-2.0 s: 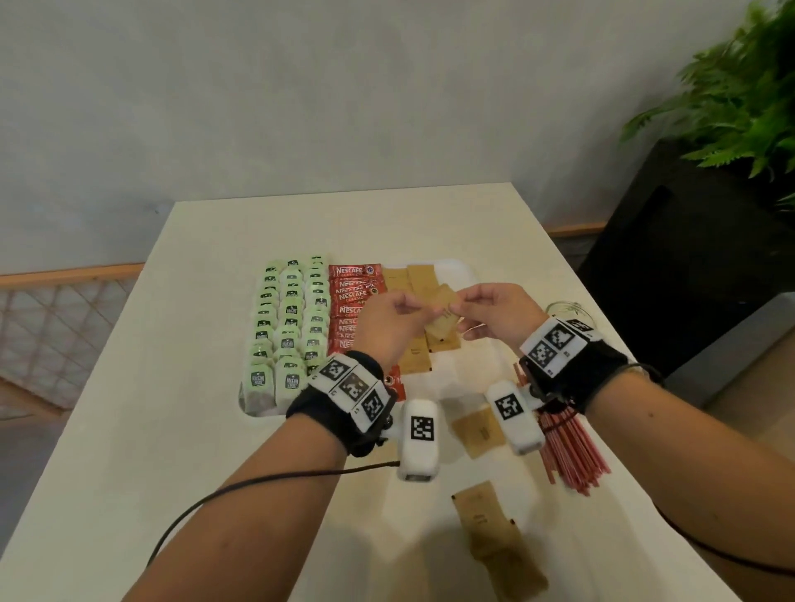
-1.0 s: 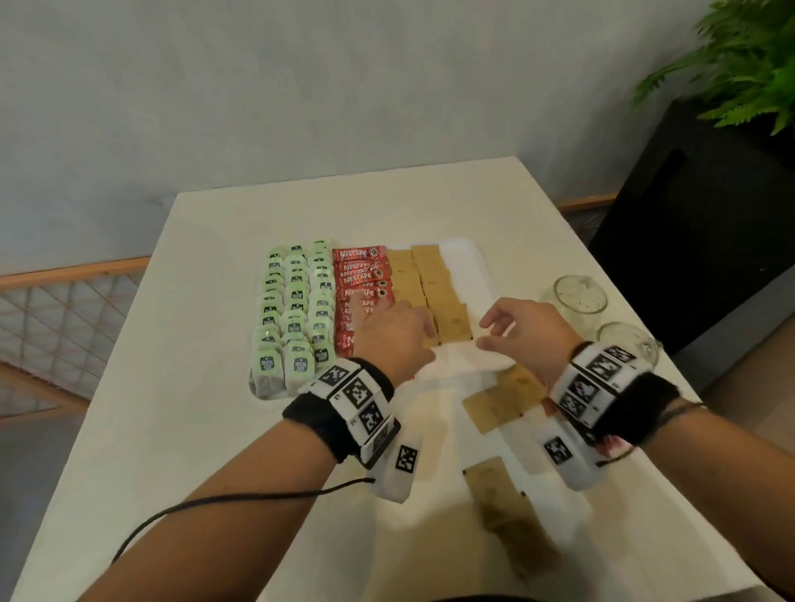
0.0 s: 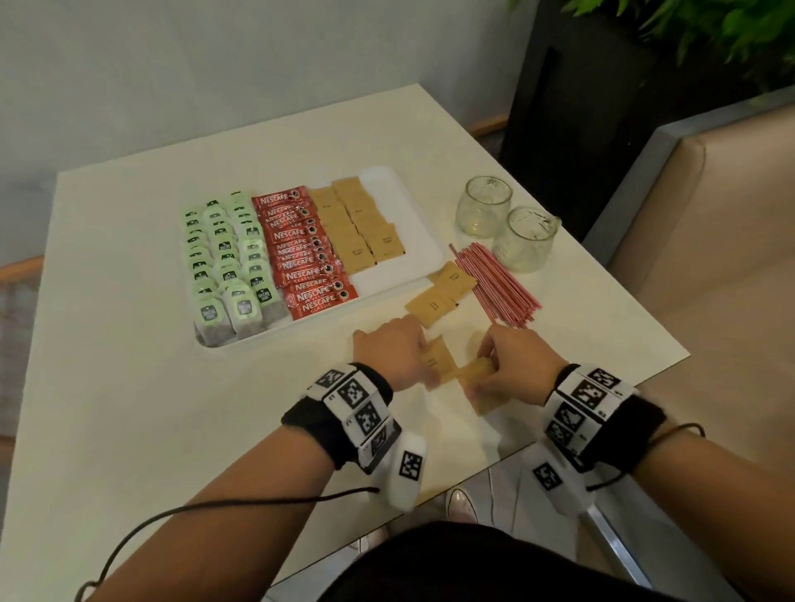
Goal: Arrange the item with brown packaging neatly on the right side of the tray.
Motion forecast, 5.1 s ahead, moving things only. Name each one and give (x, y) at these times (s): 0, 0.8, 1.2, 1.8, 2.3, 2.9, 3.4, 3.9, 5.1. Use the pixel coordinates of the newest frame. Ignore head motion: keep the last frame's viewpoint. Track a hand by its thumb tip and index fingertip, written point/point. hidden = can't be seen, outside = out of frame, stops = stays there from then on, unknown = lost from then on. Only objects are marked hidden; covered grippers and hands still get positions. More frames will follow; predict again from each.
brown paper sachet: (439, 361) (462, 336) (472, 329) (477, 327) (445, 301) (414, 307) (380, 290) (353, 305) (312, 245)
brown paper sachet: (479, 384) (464, 344) (476, 337) (478, 335) (442, 313) (415, 318) (381, 300) (357, 322) (301, 270)
brown paper sachet: (430, 305) (435, 302) (444, 306) (432, 313) (432, 310) (410, 323) (375, 292) (346, 289) (287, 260)
brown paper sachet: (453, 282) (453, 282) (453, 282) (453, 282) (453, 282) (449, 280) (446, 279) (439, 293) (356, 258)
left hand: (441, 377)/(420, 345) (433, 295)/(420, 278) (445, 312)/(418, 292) (439, 325)/(410, 293) (424, 288)/(441, 306) (438, 330)/(446, 323) (400, 297)/(404, 300) (367, 297)/(378, 303) (322, 252)/(322, 245)
right hand: (466, 392)/(483, 359) (458, 336)/(465, 331) (470, 330)/(481, 325) (477, 330)/(490, 324) (449, 304)/(454, 296) (423, 299)/(425, 288) (439, 279)/(462, 268) (440, 291)/(451, 286) (332, 243)/(348, 249)

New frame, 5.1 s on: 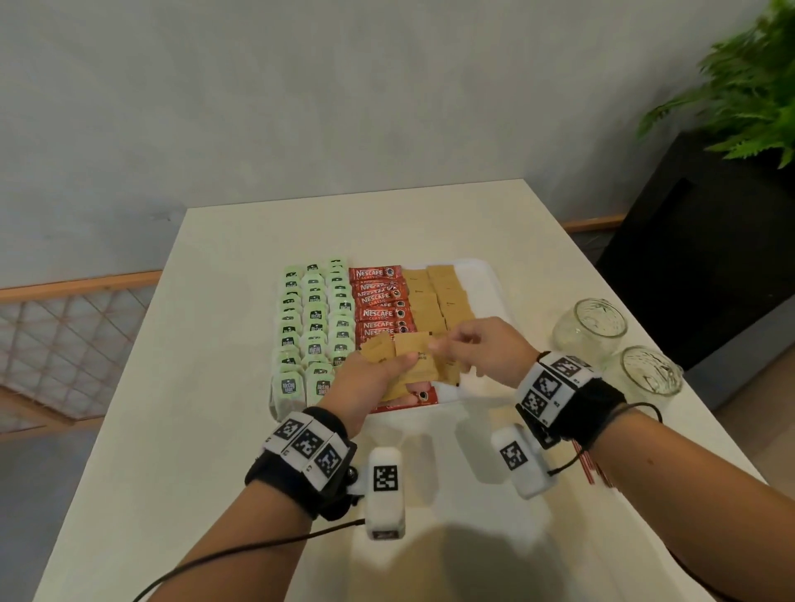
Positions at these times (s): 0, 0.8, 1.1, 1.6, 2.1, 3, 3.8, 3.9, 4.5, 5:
brown paper sachet: (415, 356) (475, 332) (495, 361) (487, 359) (479, 344) stops
brown paper sachet: (388, 362) (431, 327) (436, 335) (445, 350) (455, 365) (465, 363) (486, 374) (487, 375) (492, 380) (492, 380)
brown paper sachet: (376, 350) hidden hidden hidden (450, 381) (430, 338) (418, 331) (422, 332) (459, 318) (455, 379)
left hand: (417, 355)/(416, 344) (444, 326)/(445, 327) (451, 340)/(438, 336) (456, 357)/(441, 337) (474, 368)/(485, 369) (459, 354)/(453, 351) (406, 299)/(430, 302) (410, 299)/(435, 302) (457, 337)/(456, 337) (444, 367)/(439, 342)
right hand: (428, 347)/(441, 354) (479, 315)/(483, 311) (488, 342)/(492, 339) (473, 341)/(479, 339) (478, 318)/(474, 326) (472, 366)/(480, 359) (490, 371)/(502, 370) (489, 371)/(504, 369) (469, 316)/(471, 317) (457, 362)/(462, 362)

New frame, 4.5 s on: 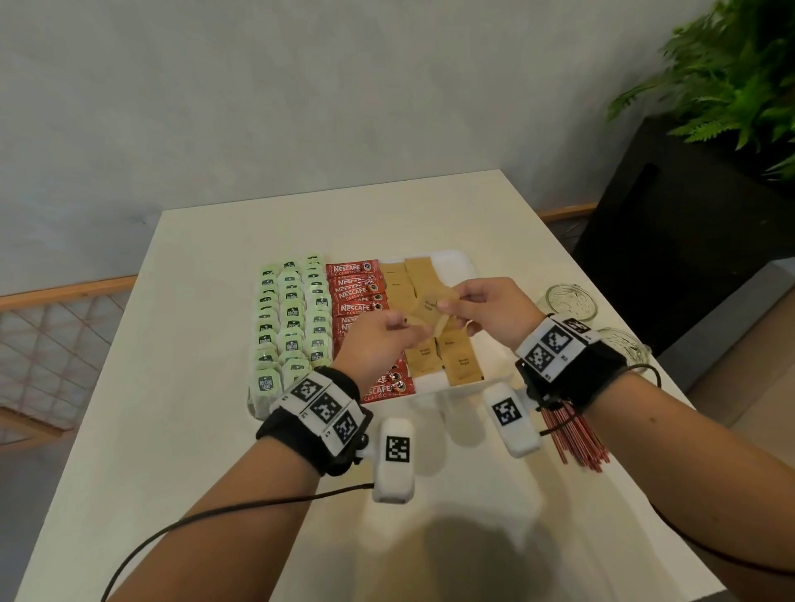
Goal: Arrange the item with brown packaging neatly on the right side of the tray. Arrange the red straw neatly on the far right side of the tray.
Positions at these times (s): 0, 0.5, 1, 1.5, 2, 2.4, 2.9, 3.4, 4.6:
brown paper sachet: (430, 308) (431, 369) (436, 369) (434, 368) (432, 367) (432, 367) (432, 367) (432, 367) hidden
bundle of red straws: (570, 437) (570, 437) (570, 437) (570, 437) (598, 419) (589, 401) (532, 445) (514, 433) (464, 428)
bundle of red straws: (589, 442) (589, 442) (589, 442) (589, 442) (609, 423) (585, 407) (522, 447) (499, 452) (499, 452)
left hand: (429, 326)/(428, 327) (420, 357)/(414, 333) (433, 370)/(422, 346) (477, 373)/(473, 361) (552, 407)/(539, 413) (567, 435)/(522, 378) (494, 428)/(485, 408) (463, 404)/(474, 390) (478, 359)/(481, 378)
right hand: (440, 306)/(442, 307) (433, 352)/(439, 352) (464, 362)/(472, 341) (523, 357)/(525, 353) (596, 418)/(582, 418) (576, 432)/(552, 432) (518, 440)/(515, 418) (494, 424)/(499, 410) (441, 441)/(480, 283)

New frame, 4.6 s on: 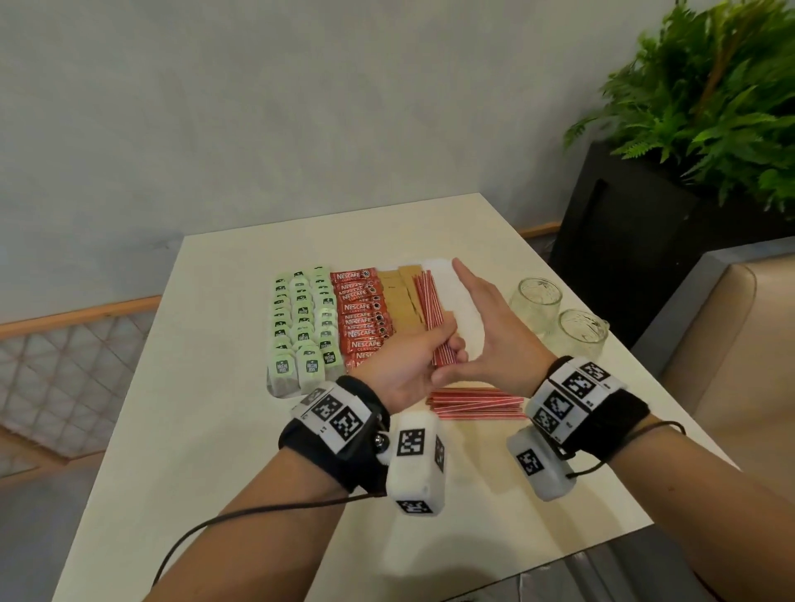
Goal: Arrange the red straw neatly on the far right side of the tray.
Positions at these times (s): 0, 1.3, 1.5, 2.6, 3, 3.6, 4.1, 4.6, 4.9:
bundle of red straws: (435, 320) (476, 351) (487, 335) (459, 335) (446, 338) (423, 307) (423, 311) (441, 329) (433, 319)
left hand: (457, 322)/(459, 335) (482, 359)/(472, 355) (431, 333)/(430, 337) (491, 354)/(479, 365) (482, 350)/(473, 360) (446, 294)/(447, 308) (452, 297)/(452, 312) (478, 333)/(461, 341) (474, 335)/(473, 338)
right hand: (430, 380)/(454, 260) (489, 324)/(509, 352) (519, 313)/(531, 342) (508, 255)/(470, 262) (475, 277)/(439, 292) (424, 374)/(430, 269) (421, 375)/(432, 268) (455, 280)/(435, 281) (438, 298)/(424, 320)

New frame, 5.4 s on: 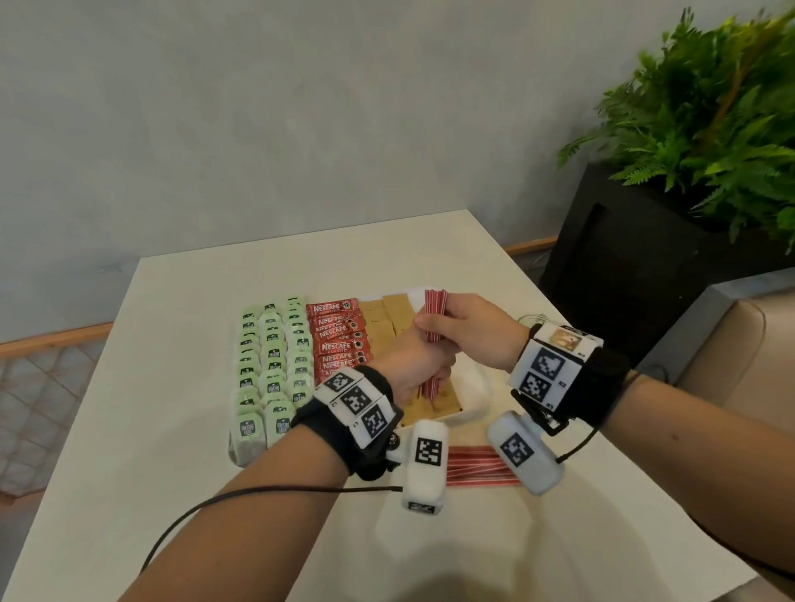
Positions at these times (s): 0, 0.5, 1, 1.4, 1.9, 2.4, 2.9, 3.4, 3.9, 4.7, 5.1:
bundle of red straws: (432, 343) (437, 293) (438, 319) (439, 317) (438, 318) (438, 316) (439, 315) (439, 315) (438, 315) (438, 312) (434, 324)
left hand: (455, 348)/(458, 343) (443, 320)/(427, 301) (451, 340)/(431, 310) (444, 333)/(431, 304) (445, 337)/(430, 307) (450, 342)/(431, 300) (447, 346)/(426, 297) (452, 346)/(440, 300) (443, 344)/(436, 299) (453, 335)/(442, 296) (460, 426)/(462, 396)
right hand: (418, 316)/(424, 338) (423, 274)/(439, 284) (423, 296)/(443, 303) (452, 317)/(436, 306) (454, 339)/(442, 304) (448, 354)/(442, 300) (451, 353)/(454, 329) (459, 345)/(458, 330) (455, 348)/(455, 334) (461, 339)/(454, 307) (490, 445)/(486, 394)

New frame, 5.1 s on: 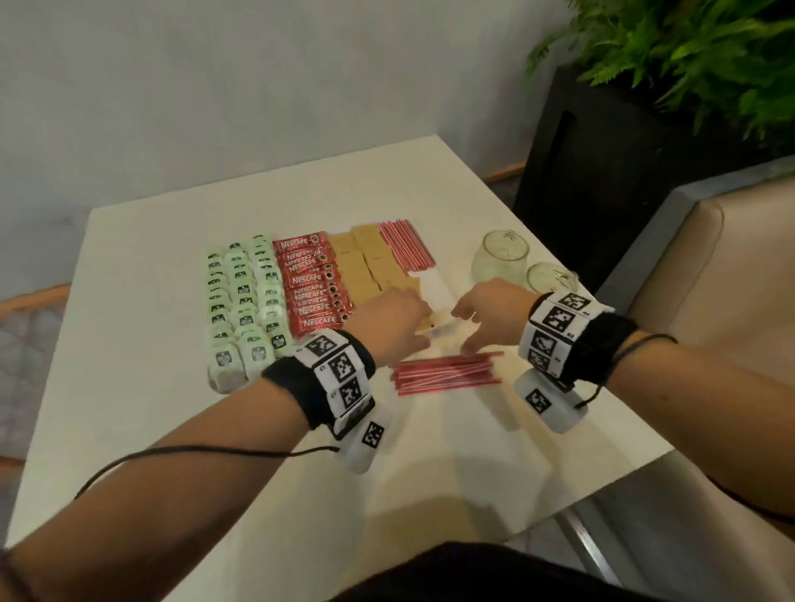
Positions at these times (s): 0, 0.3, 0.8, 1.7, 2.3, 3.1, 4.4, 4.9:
bundle of red straws: (446, 374) (456, 375) (465, 381) (402, 297) (348, 268) (382, 291) (416, 305) (417, 304)
left hand: (430, 337)/(431, 311) (444, 390)/(436, 366) (438, 388)/(437, 376) (424, 299)/(429, 311) (368, 254)/(378, 267) (400, 305)/(393, 328) (432, 326)/(415, 338) (431, 324)/(413, 341)
right hand: (459, 352)/(455, 308) (461, 404)/(451, 358) (468, 395)/(466, 381) (411, 305)/(447, 207) (353, 348)/(369, 205) (383, 219)/(372, 245) (419, 256)/(454, 287) (416, 237)/(393, 244)

